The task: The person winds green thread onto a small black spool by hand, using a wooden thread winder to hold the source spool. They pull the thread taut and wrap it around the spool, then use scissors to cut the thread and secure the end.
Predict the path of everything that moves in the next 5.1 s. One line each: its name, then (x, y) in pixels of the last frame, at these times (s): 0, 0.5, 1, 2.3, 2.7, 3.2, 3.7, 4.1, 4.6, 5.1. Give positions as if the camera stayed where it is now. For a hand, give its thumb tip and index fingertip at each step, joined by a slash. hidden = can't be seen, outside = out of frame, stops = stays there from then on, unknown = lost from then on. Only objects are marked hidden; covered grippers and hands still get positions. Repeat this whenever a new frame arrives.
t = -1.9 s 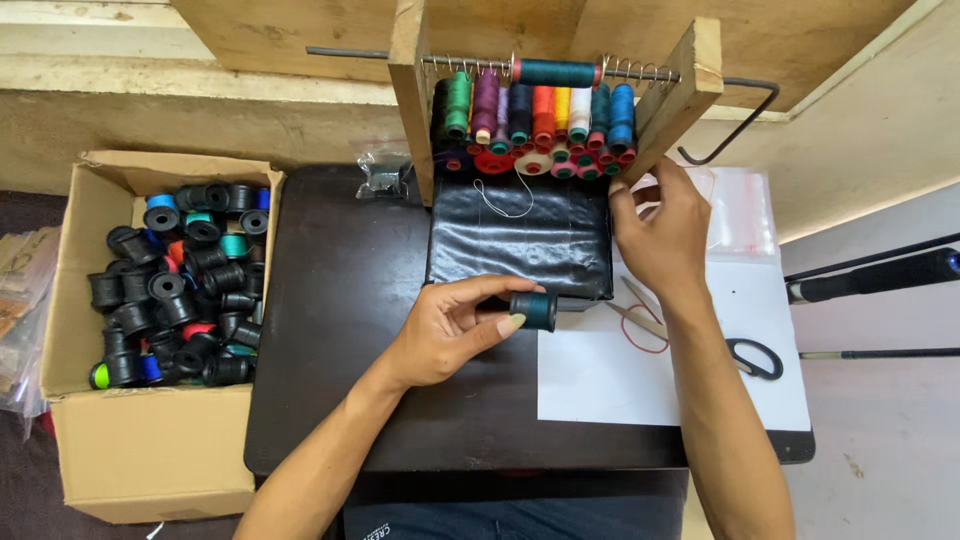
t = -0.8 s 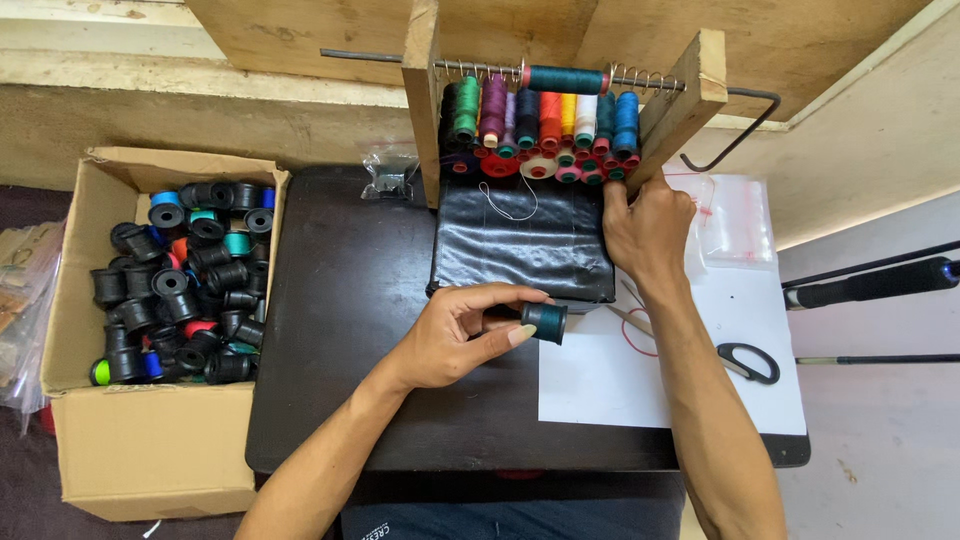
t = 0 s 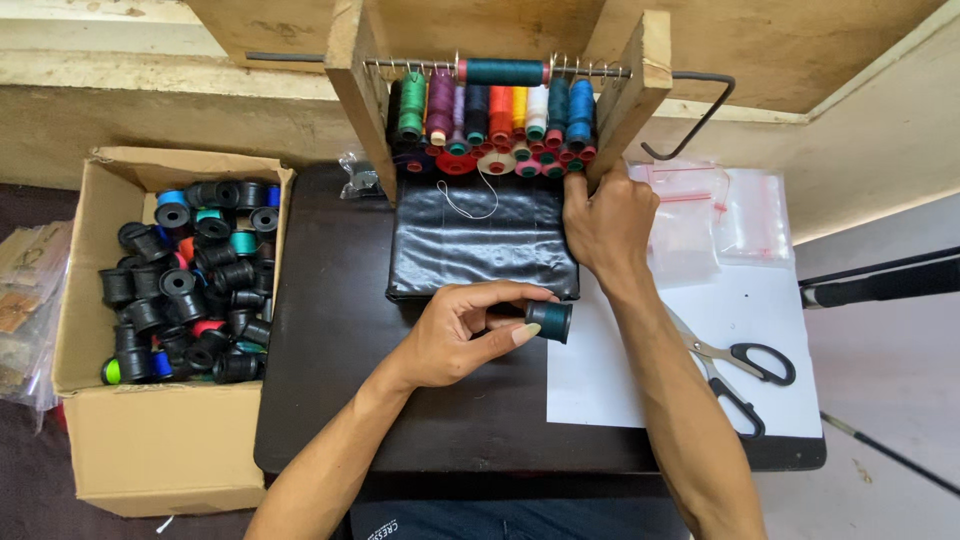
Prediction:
small black spool with dark green thread: (549, 321) (552, 326) (547, 318) (551, 334) (550, 327) (551, 333) hidden hidden hidden (561, 340)
wooden thread winder with black base and colored spools: (494, 153) (451, 151) (440, 148) stops
small clear zip bag with a dark spool inside: (360, 177) (360, 177) (360, 177) (360, 177) (360, 177) (360, 177) (360, 177) (299, 153) (399, 175) (579, 213)
left hand: (532, 329)/(550, 292) (538, 336)/(556, 297) (530, 328)/(548, 292) (533, 345)/(552, 309) (532, 339)/(552, 304) (532, 344)/(552, 308) (533, 343)/(548, 327) (511, 359)/(518, 345) (518, 376)/(514, 342) (547, 348)/(566, 321)
right hand: (576, 175)/(593, 188) (540, 173)/(559, 182) (528, 173)/(548, 179) (531, 169)/(543, 172) (529, 169)/(540, 170) (570, 184)/(563, 181) (327, 274)/(327, 250) (287, 188)/(290, 185) (270, 203)/(271, 204) (565, 254)/(557, 206)

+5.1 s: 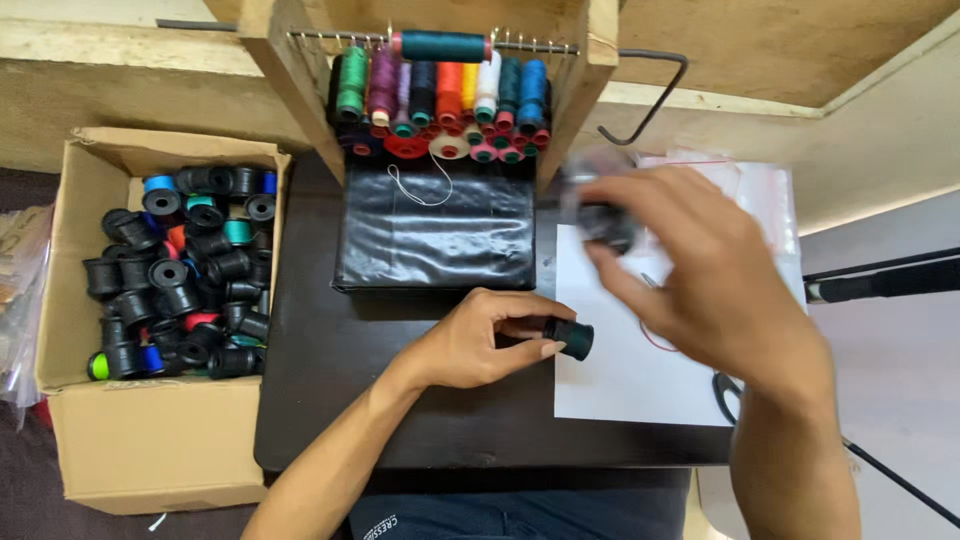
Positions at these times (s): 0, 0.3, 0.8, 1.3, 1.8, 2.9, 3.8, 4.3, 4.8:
small black spool with dark green thread: (570, 337) (591, 329) (636, 369) (661, 309) (628, 243) (618, 261) (641, 312) (650, 331) (647, 320)
left hand: (556, 346)/(575, 318) (573, 343)/(592, 311) (619, 388)/(636, 353) (636, 334)/(653, 287) (617, 265)/(618, 223) (603, 282)/(601, 241) (624, 320)/(637, 288) (632, 337)/(646, 307) (626, 330)/(637, 295)
right hand: (582, 251)/(575, 201) (609, 245)/(614, 199) (628, 289)/(581, 292) (632, 278)/(606, 296) (627, 304)/(624, 303) (636, 342)/(629, 326) (664, 308)/(661, 303) (656, 290)/(657, 282) (642, 284)/(635, 283)

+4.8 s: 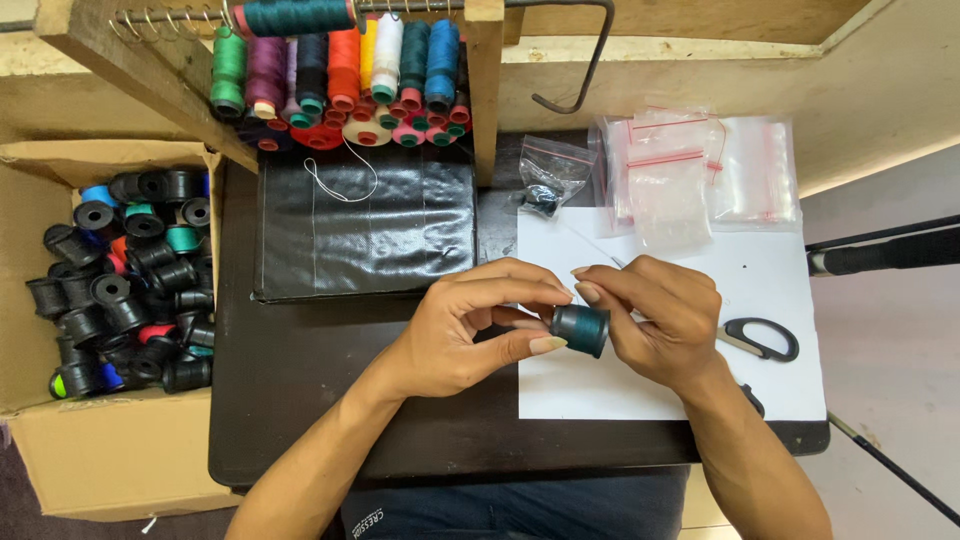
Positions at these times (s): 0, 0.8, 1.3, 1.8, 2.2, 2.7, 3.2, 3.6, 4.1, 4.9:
small black spool with dark green thread: (579, 328) (550, 266) (561, 279) (571, 298) (571, 312) (574, 320) (576, 327) (578, 347) (574, 352) (588, 384)
left hand: (553, 341)/(568, 299) (527, 290)/(526, 245) (546, 300)/(548, 256) (550, 313)/(563, 279) (549, 322)/(568, 290) (549, 333)/(570, 297) (546, 335)/(578, 310) (550, 350)/(584, 326) (543, 356)/(576, 328) (574, 384)/(604, 368)
right hand: (590, 280)/(581, 279) (560, 311)/(545, 304) (573, 322)/(559, 320) (591, 302)/(582, 307) (590, 295)/(586, 299) (593, 282)/(592, 286) (588, 278)/(587, 282) (574, 281)/(571, 289) (558, 277)/(549, 303) (586, 165)/(595, 130)

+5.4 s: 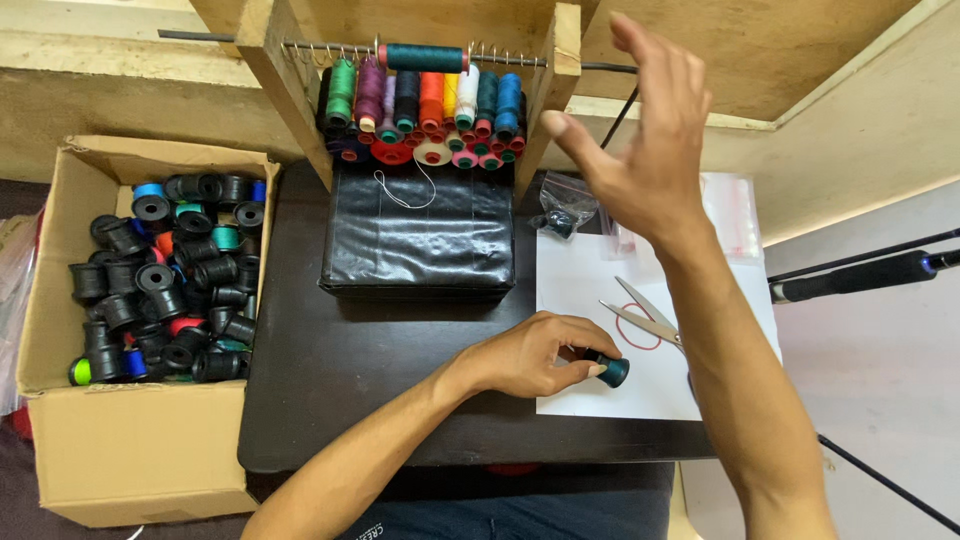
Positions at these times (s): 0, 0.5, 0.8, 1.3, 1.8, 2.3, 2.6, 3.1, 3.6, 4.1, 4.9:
small black spool with dark green thread: (609, 369) (604, 365) (603, 360) (600, 360) (600, 381) (592, 367) (589, 365) (551, 347) (487, 222) (489, 212) (552, 258)
wooden thread winder with black base and colored spools: (425, 144) (425, 144) (425, 146) (468, 149) (489, 152) stops
left hand: (596, 368)/(622, 359) (590, 361)/(617, 355) (591, 358)/(613, 351) (588, 358)/(610, 350) (588, 379)/(610, 371) (582, 366)/(603, 357) (577, 364)/(599, 354) (522, 342)/(556, 313) (449, 231)/(472, 193) (454, 224)/(477, 189) (524, 261)/(545, 229)
right hand: (550, 114)/(608, 25) (531, 110)/(562, 41) (529, 108)/(561, 54) (575, 116)/(605, 36) (597, 120)/(632, 38) (697, 130)/(765, 47) (696, 251)/(698, 225) (678, 371)/(551, 287) (556, 221)/(544, 221) (596, 225)/(582, 229) (566, 277)/(556, 196)

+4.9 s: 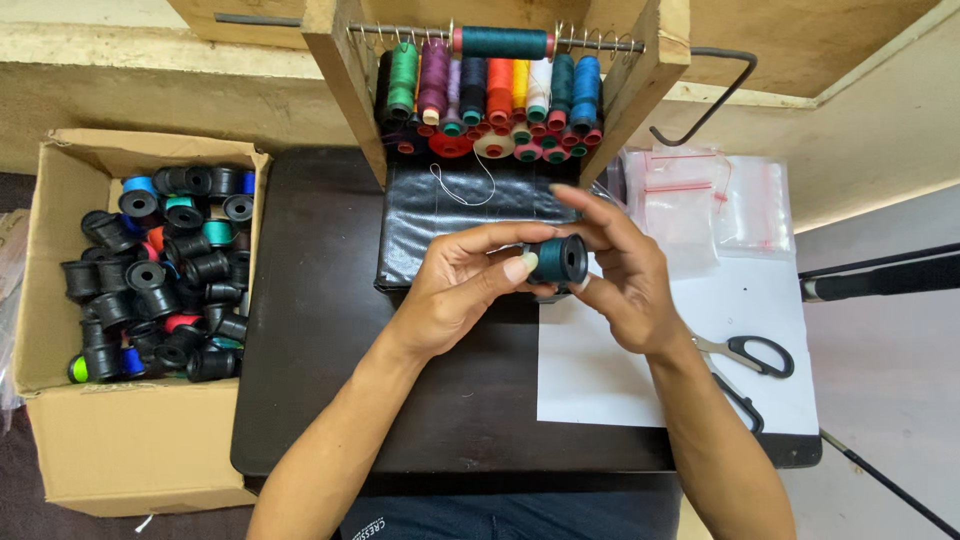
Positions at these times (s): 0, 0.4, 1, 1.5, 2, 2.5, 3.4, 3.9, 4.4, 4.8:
small black spool with dark green thread: (558, 260) (526, 225) (590, 371) (510, 239) (509, 222) (527, 218) (554, 234) (569, 258) (584, 287) (584, 290)
left hand: (526, 262)/(551, 226) (492, 235)/(518, 197) (565, 363)/(600, 337) (469, 246)/(502, 207) (467, 233)/(495, 192) (504, 234)/(513, 194) (531, 250)/(542, 211) (546, 265)/(562, 233) (557, 294)/(573, 254) (559, 297)/(575, 259)
right hand: (573, 279)/(564, 188) (570, 235)/(556, 223) (671, 263)/(528, 218) (560, 273)/(537, 254) (546, 267)/(536, 273) (536, 279)/(522, 281) (592, 284)/(582, 286) (615, 265)/(608, 271) (617, 234)/(609, 238) (612, 235)/(607, 238)

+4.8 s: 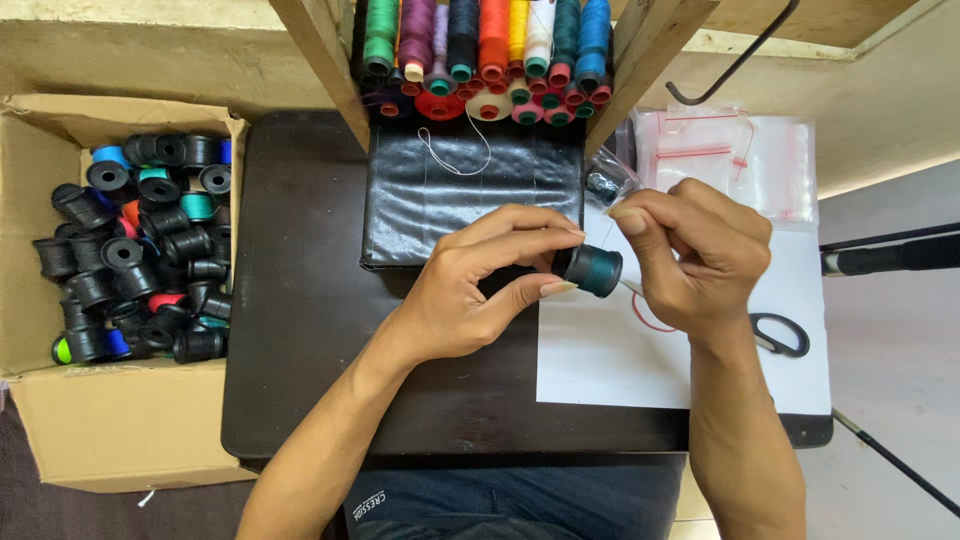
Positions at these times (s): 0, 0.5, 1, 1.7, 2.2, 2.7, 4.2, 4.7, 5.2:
small black spool with dark green thread: (591, 270) (591, 268) (588, 266) (545, 196) (551, 207) (564, 229) (575, 258) (562, 233) (540, 196)
left hand: (563, 278)/(581, 236) (559, 278)/(577, 235) (555, 276)/(571, 227) (516, 216)/(515, 167) (530, 225)/(533, 179) (540, 240)/(552, 198) (544, 265)/(564, 232) (531, 249)/(540, 205) (514, 217)/(514, 173)
right hand: (623, 207)/(617, 211) (614, 204)/(608, 208) (597, 205)/(592, 211) (543, 231)/(542, 244) (549, 257)/(543, 262) (582, 243)/(571, 250) (596, 198)/(587, 206) (579, 219)/(565, 224) (533, 237)/(540, 249)

